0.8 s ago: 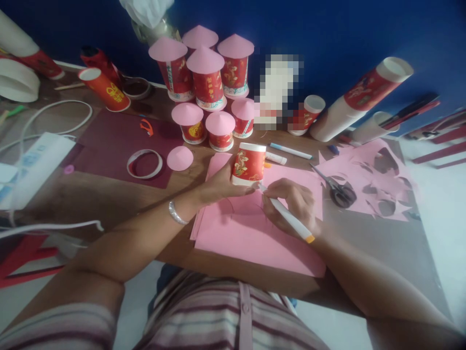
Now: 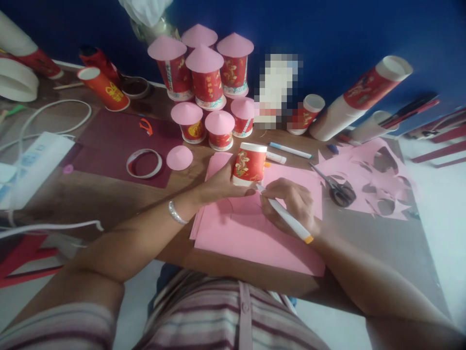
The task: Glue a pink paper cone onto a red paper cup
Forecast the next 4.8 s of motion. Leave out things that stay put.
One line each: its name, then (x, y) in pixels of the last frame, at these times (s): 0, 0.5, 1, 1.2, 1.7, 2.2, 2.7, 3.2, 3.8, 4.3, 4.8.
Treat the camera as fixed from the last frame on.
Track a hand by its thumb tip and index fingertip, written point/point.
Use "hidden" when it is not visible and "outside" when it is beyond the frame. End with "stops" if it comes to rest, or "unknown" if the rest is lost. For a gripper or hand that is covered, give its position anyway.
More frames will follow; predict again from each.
left hand: (258, 192)/(257, 163) (248, 164)/(256, 156) (247, 165)/(256, 158) (248, 166)/(256, 158) (248, 166)/(256, 156) (247, 167)/(254, 159) (247, 166)/(255, 157) (244, 163)/(252, 156) (246, 163)/(254, 154) stops

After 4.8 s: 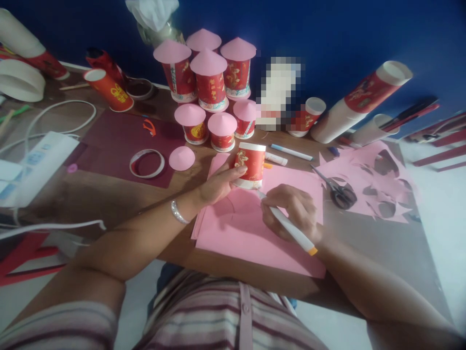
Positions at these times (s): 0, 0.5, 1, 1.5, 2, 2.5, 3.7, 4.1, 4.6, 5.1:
right hand: (265, 201)/(264, 207) (269, 197)/(267, 204) (267, 198)/(265, 206) (263, 200)/(264, 206) (265, 202)/(264, 210) (264, 200)/(263, 207) (263, 201)/(261, 209) (265, 201)/(263, 209) (266, 208)/(267, 212) (256, 217)/(256, 220)

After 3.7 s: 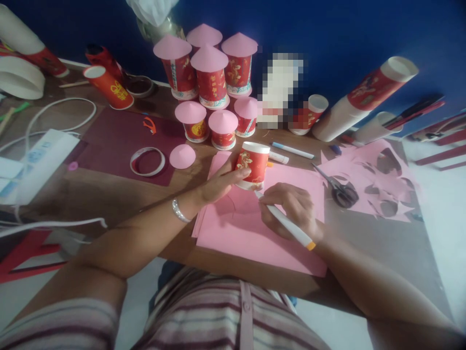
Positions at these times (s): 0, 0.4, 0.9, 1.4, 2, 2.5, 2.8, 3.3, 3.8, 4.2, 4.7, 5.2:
white marker with orange end: (288, 223) (289, 222) (298, 224) (284, 226) (279, 228) (286, 218) stops
right hand: (264, 199)/(262, 207) (267, 199)/(264, 207) (268, 206)/(268, 210) (257, 215)/(257, 218) (254, 216)/(253, 219) (261, 200)/(263, 203) stops

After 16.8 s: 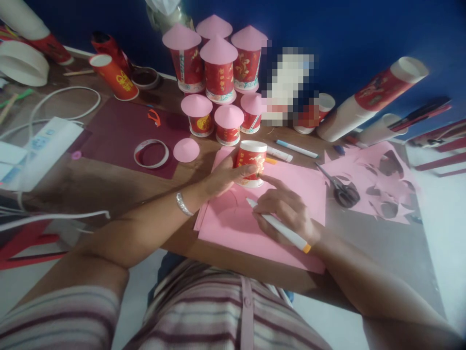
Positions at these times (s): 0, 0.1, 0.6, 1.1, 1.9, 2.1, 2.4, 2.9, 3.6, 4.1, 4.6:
white marker with orange end: (280, 226) (278, 227) (289, 218) (285, 217) (283, 217) (282, 217) (282, 217) (283, 216) (283, 221) (281, 219) (279, 219)
right hand: (257, 211)/(256, 219) (255, 213)/(255, 220) (265, 198)/(266, 203) (263, 197)/(264, 201) (264, 197)/(262, 203) (263, 197)/(262, 203) (264, 196)/(261, 204) (266, 197)/(263, 202) (265, 199)/(263, 207) stops

